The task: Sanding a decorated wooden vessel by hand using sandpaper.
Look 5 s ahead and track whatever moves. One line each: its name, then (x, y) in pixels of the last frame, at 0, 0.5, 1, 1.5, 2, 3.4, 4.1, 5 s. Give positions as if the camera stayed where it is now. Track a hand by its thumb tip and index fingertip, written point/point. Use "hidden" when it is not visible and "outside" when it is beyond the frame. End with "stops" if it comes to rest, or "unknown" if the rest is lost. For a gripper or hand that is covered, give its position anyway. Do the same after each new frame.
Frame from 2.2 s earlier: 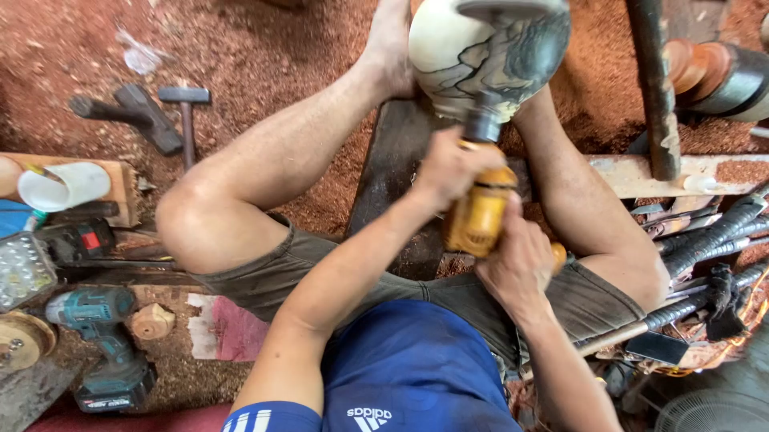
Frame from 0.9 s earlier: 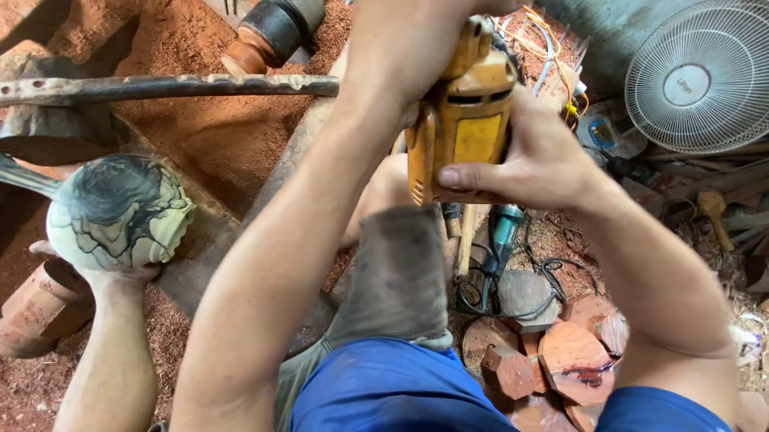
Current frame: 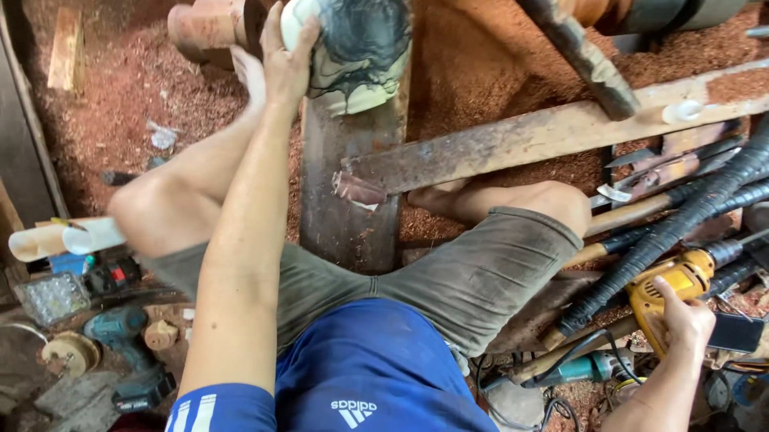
cream and black wooden vase: (348, 48) (358, 79) (361, 95) (405, 125) (474, 127) (468, 129) (468, 130) (475, 111)
yellow electric drill: (675, 288) (661, 269) (646, 249) (630, 228) stops
piece of sandpaper: (358, 190) (358, 190) (295, 154) (347, 116) (423, 61) (401, 124) (392, 86) (442, 94)
left hand: (311, 25)/(276, 2) (349, 110)/(315, 55) (355, 207)/(344, 167) (339, 192)/(346, 185) (456, 111)/(434, 78) (441, 155)/(420, 141) (432, 109)/(418, 99) (459, 134)/(437, 112)
right hand: (658, 282)/(674, 299) (530, 71)/(587, 7) (331, 0)/(340, 1) (438, 87)/(454, 72) (490, 130)/(517, 120) (496, 119)/(511, 123) (477, 126)/(492, 129) (473, 129)/(496, 114)

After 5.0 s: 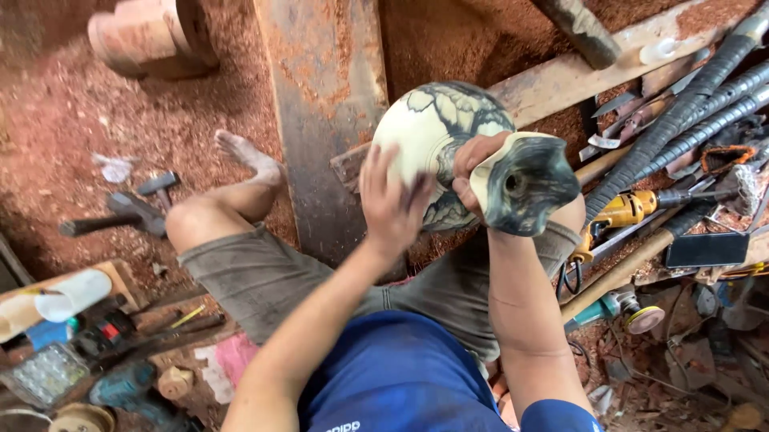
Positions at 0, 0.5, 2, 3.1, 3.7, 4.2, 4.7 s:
cream and black wooden vase: (447, 146) (453, 152) (437, 156) (500, 153) (494, 139) (486, 170) (400, 171)
piece of sandpaper: (406, 192) (422, 152) (425, 281) hidden (486, 173) (439, 86) (375, 97)
left hand: (434, 174)/(403, 148) (446, 137)/(429, 141) (414, 283)/(396, 274) (544, 212)/(547, 165) (516, 187)/(536, 157) (517, 188)/(503, 147) (283, 206)/(263, 184)
right hand: (449, 184)/(473, 165) (465, 179)/(476, 155) (437, 299)/(432, 280) (509, 173)/(468, 121) (434, 210)/(508, 162) (453, 91)/(438, 76) (368, 112)/(363, 80)

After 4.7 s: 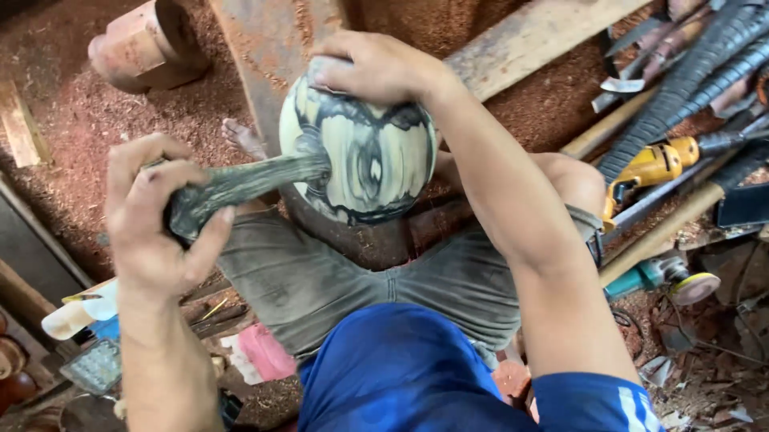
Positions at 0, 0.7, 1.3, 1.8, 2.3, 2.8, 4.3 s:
cream and black wooden vase: (357, 150) (325, 148) (343, 182) (342, 187) (354, 207) (340, 199) (358, 216)
piece of sandpaper: (327, 72) (340, 165) (309, 162) (342, 119) (363, 147) (329, 187) (366, 203)
left hand: (227, 204)/(200, 185) (191, 221)/(176, 191) (210, 235)/(198, 226) (216, 286)/(199, 262) (260, 324)/(236, 310) (287, 333)/(258, 325) (309, 342)/(277, 333)
right hand: (318, 91)/(315, 56) (333, 188)/(330, 132) (312, 173)/(318, 139) (330, 125)/(328, 102) (362, 146)/(353, 135) (343, 212)/(324, 184) (361, 242)/(350, 218)

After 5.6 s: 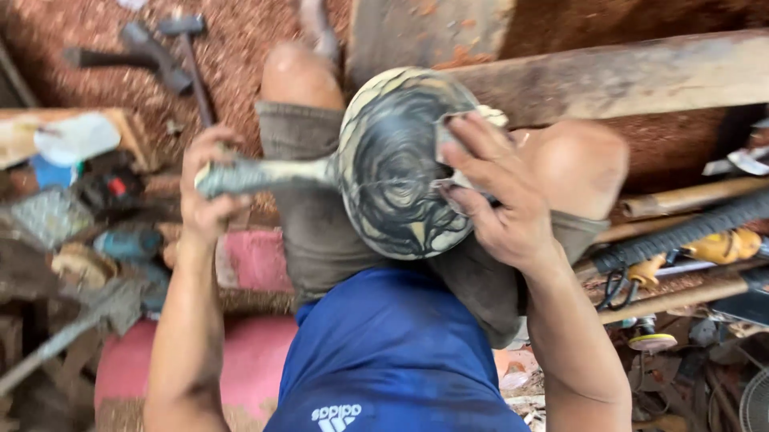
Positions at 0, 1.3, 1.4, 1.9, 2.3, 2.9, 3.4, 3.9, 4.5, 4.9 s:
cream and black wooden vase: (408, 166) (417, 159) (414, 159) (407, 159) (402, 160) (402, 164) (401, 180) (425, 201) (428, 172) (432, 175)
piece of sandpaper: (454, 156) (443, 110) (443, 110) (426, 177) (411, 221) (405, 195) (396, 220) (408, 118) (418, 125) (431, 99)
left hand: (244, 198)/(228, 158) (393, 161)/(374, 99) (381, 142)/(372, 87) (384, 138)/(373, 82) (375, 141)/(364, 88) (371, 142)/(364, 93) (355, 169)/(365, 122) (305, 234)/(278, 184) (320, 198)/(287, 171) (322, 211)/(289, 177)
right hand: (452, 190)/(447, 149) (444, 124)/(442, 90) (443, 123)/(442, 94) (432, 205)/(419, 176) (422, 218)/(414, 191) (414, 215)/(405, 206) (403, 239)/(395, 209) (401, 120)/(399, 111) (406, 164)/(408, 132) (416, 120)/(435, 63)

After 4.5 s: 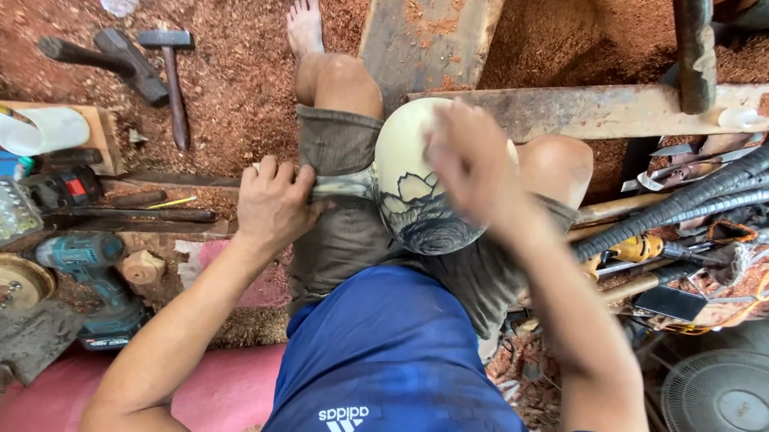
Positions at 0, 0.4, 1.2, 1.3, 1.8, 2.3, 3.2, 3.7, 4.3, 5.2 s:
cream and black wooden vase: (430, 180) (436, 181) (444, 201) (445, 192) (439, 183) (428, 198) (439, 192) (433, 197) (440, 181) (418, 199)
piece of sandpaper: (435, 134) (447, 114) (442, 105) (441, 104) (438, 98) (435, 119) (457, 130) (464, 127) (516, 221) (399, 110)
left hand: (329, 204)/(303, 176) (332, 215)/(304, 181) (459, 154)/(453, 60) (491, 129)/(505, 68) (434, 144)/(435, 107) (436, 119)/(436, 104) (453, 133)/(449, 115) (463, 150)/(463, 129) (516, 231)/(514, 202) (396, 114)/(403, 115)
right hand: (426, 165)/(423, 141) (439, 127)/(447, 89) (419, 140)/(442, 123) (452, 143)/(438, 109) (468, 103)/(450, 114) (461, 135)/(452, 122) (495, 155)/(492, 125) (499, 153)/(499, 109) (530, 118)/(511, 100) (487, 117)/(472, 130)

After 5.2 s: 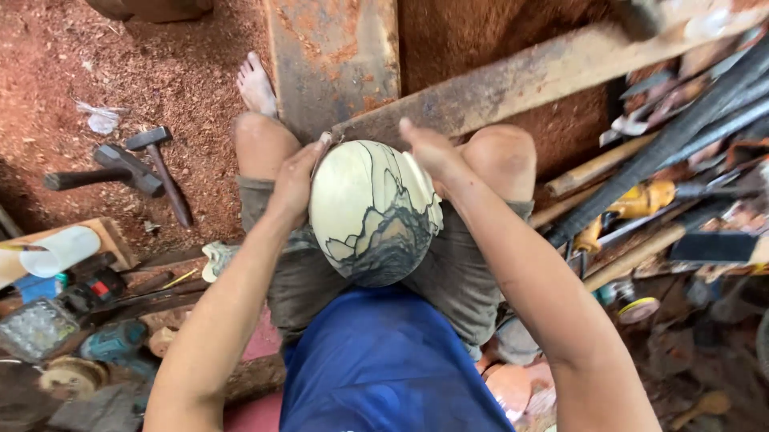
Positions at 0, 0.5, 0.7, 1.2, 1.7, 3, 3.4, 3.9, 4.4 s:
cream and black wooden vase: (373, 212) (368, 179) (371, 188) (368, 181) (357, 189) (364, 184) (361, 197) (366, 195) (365, 192)
piece of sandpaper: (326, 140) (349, 117) (338, 164) (352, 205) (365, 246) (404, 244) (350, 206) (327, 241) (347, 225)
left hand: (321, 145)/(335, 142) (347, 134)/(358, 111) (352, 186)/(358, 160) (372, 220)/(383, 196) (367, 259)/(378, 246) (416, 256)/(417, 227) (347, 218)/(359, 189) (345, 267)/(314, 225) (343, 246)/(357, 228)
right hand: (409, 119)/(412, 132) (422, 140)/(418, 118) (391, 148)/(403, 118) (409, 133)/(403, 117) (406, 144)/(396, 127) (453, 116)/(436, 77) (397, 133)/(423, 92) (398, 130)/(393, 126) (402, 132)/(392, 126)

